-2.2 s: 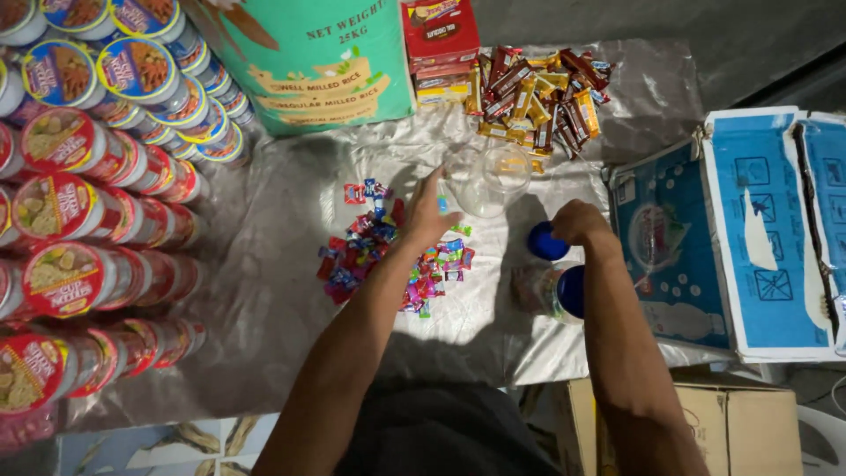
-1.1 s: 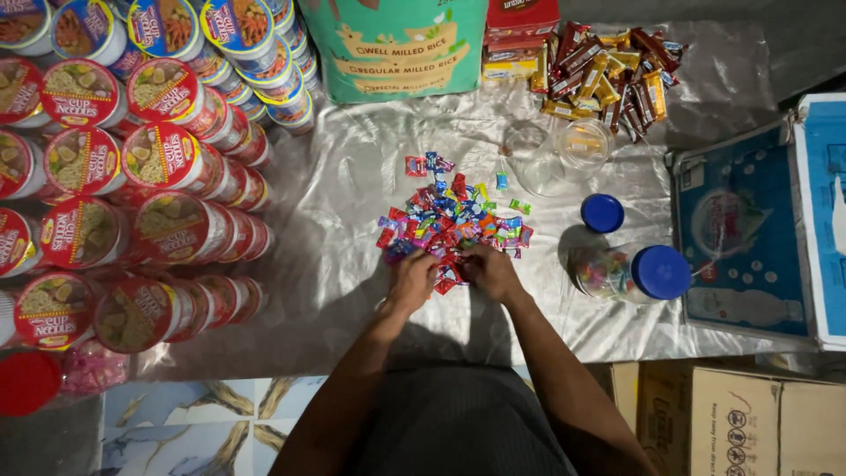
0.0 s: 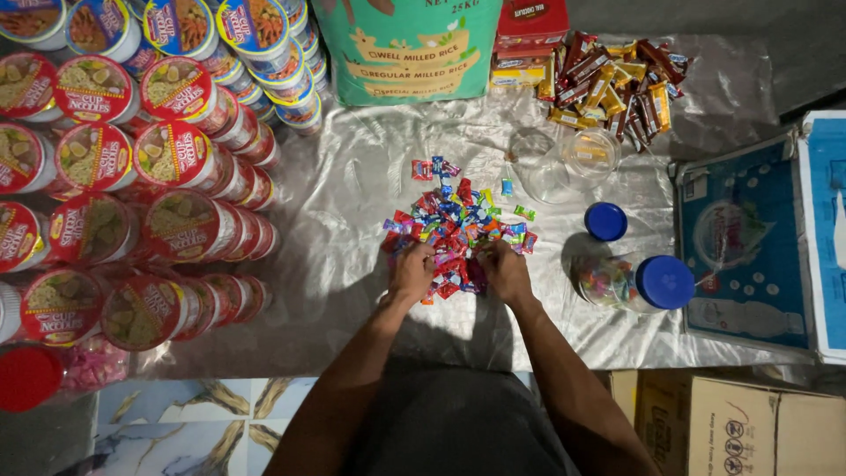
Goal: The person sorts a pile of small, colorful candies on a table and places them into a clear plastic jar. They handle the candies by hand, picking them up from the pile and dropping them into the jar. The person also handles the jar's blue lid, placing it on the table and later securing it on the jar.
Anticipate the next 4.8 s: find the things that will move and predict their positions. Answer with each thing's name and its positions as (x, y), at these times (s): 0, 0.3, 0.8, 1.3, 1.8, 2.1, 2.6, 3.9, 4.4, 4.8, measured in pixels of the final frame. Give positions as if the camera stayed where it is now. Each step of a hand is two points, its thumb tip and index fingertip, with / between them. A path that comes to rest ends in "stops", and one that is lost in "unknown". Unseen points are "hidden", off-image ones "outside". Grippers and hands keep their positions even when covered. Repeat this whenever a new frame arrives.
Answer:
red wrapped candy: hidden hidden hidden hidden hidden (477, 220) (449, 246) hidden (532, 174) (531, 179)
red wrapped candy: hidden hidden hidden hidden (464, 256) (498, 255) (500, 265) (485, 253) (591, 174) hidden
left hand: (430, 258)/(432, 251) (427, 268)/(434, 258) (423, 263)/(433, 253) (422, 254)/(428, 236) (446, 240)/(445, 230) (477, 227)/(474, 219) (450, 250)/(453, 241) (454, 258)/(451, 249) (533, 182)/(527, 172) (532, 186)/(527, 179)
right hand: (481, 256)/(485, 249) (474, 271)/(478, 254) (455, 275)/(458, 256) (447, 263)/(446, 248) (463, 261)/(470, 242) (494, 255)/(495, 251) (505, 271)/(504, 262) (494, 250)/(493, 243) (587, 180)/(595, 185) (582, 147)/(586, 148)

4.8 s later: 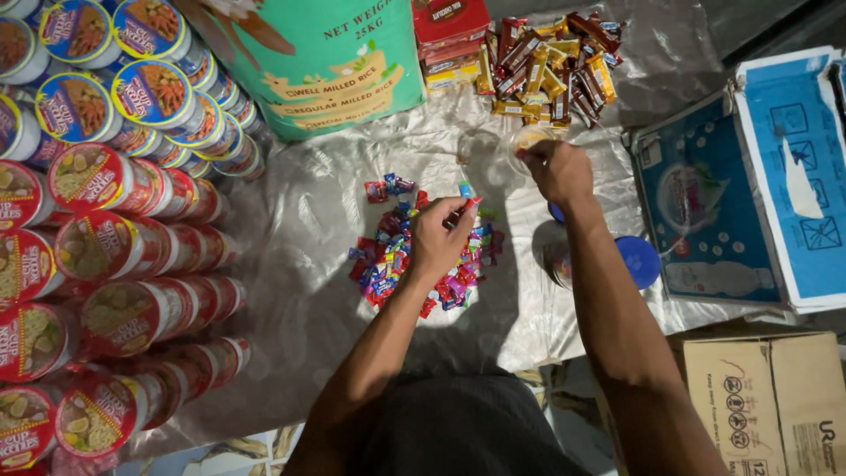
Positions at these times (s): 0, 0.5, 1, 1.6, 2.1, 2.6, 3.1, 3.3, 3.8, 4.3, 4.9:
clear plastic jar: (524, 155) (490, 201) (487, 213) (491, 199) (441, 144) (438, 155) (420, 325) (422, 347) (436, 341) stops
red wrapped candy: (472, 202) (472, 209) (487, 216) hidden hidden hidden hidden hidden hidden hidden hidden
left hand: (473, 210)/(469, 203) (472, 215)/(466, 205) (491, 218)/(488, 206) (449, 222)/(449, 205) (390, 242)/(387, 229) (384, 248)/(382, 236) (432, 359)/(409, 288) (443, 371)/(413, 305) (443, 360)/(419, 297) (387, 321)/(384, 297) (425, 270)/(425, 251)
right hand: (522, 155)/(528, 153) (502, 217)/(501, 211) (491, 235)/(498, 226) (503, 225)/(499, 219) (449, 159)/(451, 153) (462, 175)/(460, 166) (462, 342)/(455, 330) (446, 371)/(441, 361) (454, 373)/(474, 304) (498, 321)/(490, 292) (469, 273)/(468, 257)

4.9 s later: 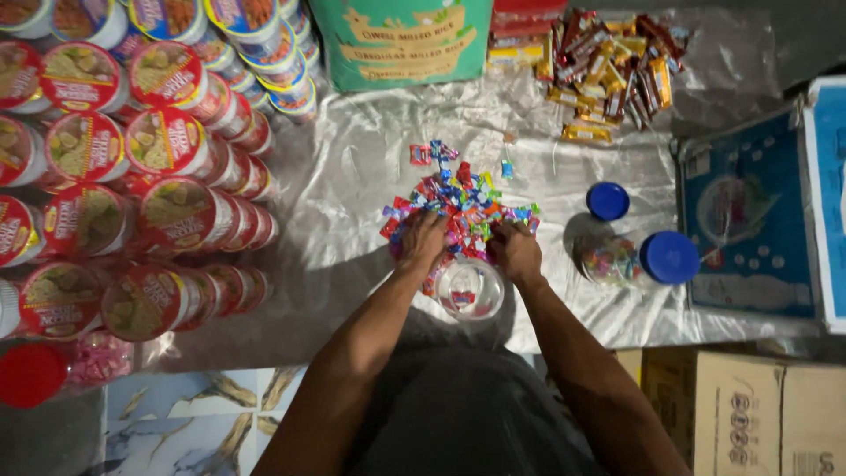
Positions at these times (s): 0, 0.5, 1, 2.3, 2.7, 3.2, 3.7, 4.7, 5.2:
red wrapped candy: hidden (436, 231) (465, 269) hidden hidden hidden hidden hidden hidden
red wrapped candy: hidden (507, 236) (512, 270) (503, 284) (469, 290) hidden hidden hidden hidden
red wrapped candy: hidden hidden hidden hidden hidden hidden hidden (510, 239) (514, 276)
left hand: (446, 237)/(448, 219) (442, 232)/(439, 223) (464, 270)/(465, 256) (457, 291)/(463, 288) (450, 281)/(443, 273) (419, 261)/(415, 252) (441, 247)/(446, 218) (457, 248)/(458, 233) (466, 281)/(473, 268)
right hand: (491, 243)/(493, 228) (500, 247)/(509, 242) (511, 271)/(513, 266) (499, 289)/(505, 280) (478, 300)/(477, 289) (506, 253)/(508, 249) (453, 237)/(454, 220) (503, 246)/(509, 231) (509, 283)/(515, 274)

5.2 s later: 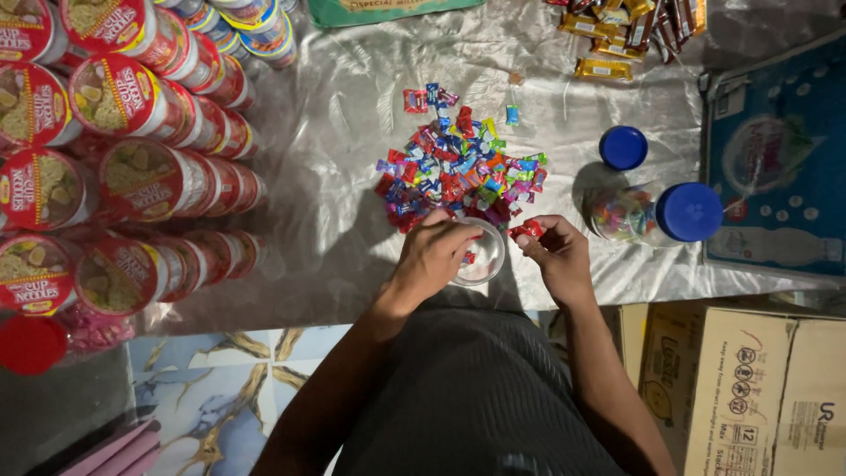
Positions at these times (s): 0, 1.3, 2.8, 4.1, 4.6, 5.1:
red wrapped candy: (526, 231) (458, 245) hidden hidden hidden hidden
red wrapped candy: hidden hidden hidden (526, 209) (524, 211) (469, 253)
left hand: (471, 240)/(479, 227) (394, 205)/(394, 217) (414, 225)/(407, 215) (468, 259)/(480, 253) (462, 238)/(466, 232) (423, 221)/(422, 212)
right hand: (521, 239)/(528, 229) (473, 255)/(466, 241) (464, 193)/(457, 184) (523, 214)/(529, 205) (520, 218)/(529, 205) (482, 266)/(473, 250)

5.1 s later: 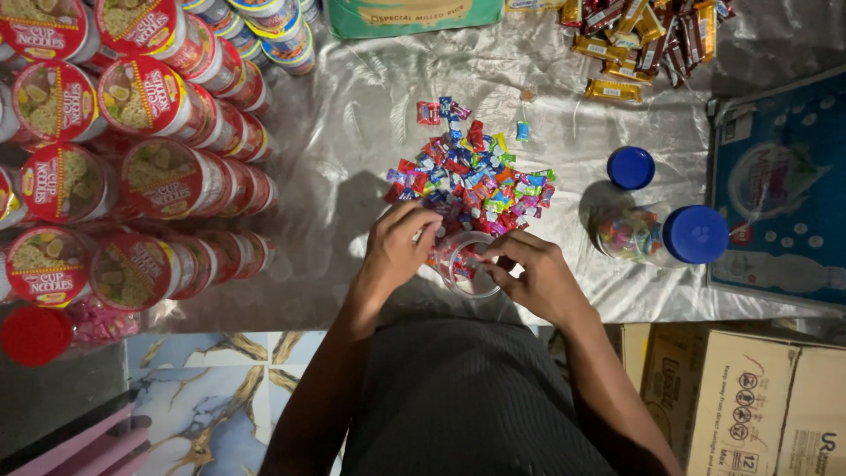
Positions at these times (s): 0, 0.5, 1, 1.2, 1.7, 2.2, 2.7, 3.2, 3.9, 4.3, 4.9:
red wrapped candy: hidden hidden hidden hidden (428, 220) (474, 237) (477, 239) (479, 241) hidden hidden hidden
red wrapped candy: hidden hidden hidden hidden hidden (529, 209) (539, 222) (523, 227) (492, 247) hidden hidden
left hand: (436, 224)/(436, 215) (419, 226)/(422, 220) (427, 231)/(436, 213) (436, 234)/(438, 217) (431, 223)/(431, 212) (471, 240)/(471, 228) (476, 254)/(488, 251) (459, 251)/(478, 243) (468, 241)/(468, 231) (470, 245)/(466, 236) (421, 209)/(420, 204)
right hand: (493, 271)/(485, 255) (525, 208)/(527, 203) (474, 210)/(465, 192) (469, 207)/(464, 191) (482, 207)/(482, 200) (524, 215)/(527, 203) (533, 229)/(538, 215) (523, 235)/(526, 220) (500, 258)/(504, 245) (485, 269)/(479, 253) (503, 212)/(501, 203)

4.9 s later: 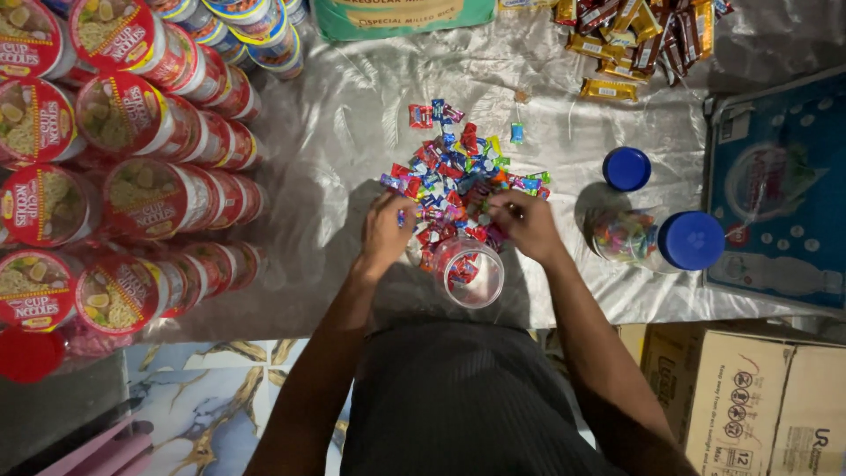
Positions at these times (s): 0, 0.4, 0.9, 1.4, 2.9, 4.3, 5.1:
red wrapped candy: hidden hidden hidden hidden (530, 222) (484, 252) hidden
left hand: (413, 210)/(413, 204) (412, 190)/(409, 180) (421, 192)/(414, 188) (420, 195)/(421, 189) (466, 262)/(475, 258) (443, 236)/(444, 228) (433, 233)/(436, 214)
right hand: (496, 211)/(494, 202) (456, 203)/(449, 195) (456, 209)/(447, 198) (469, 208)/(463, 192) (532, 230)/(539, 206) (488, 257)/(487, 248) (527, 232)/(526, 218)

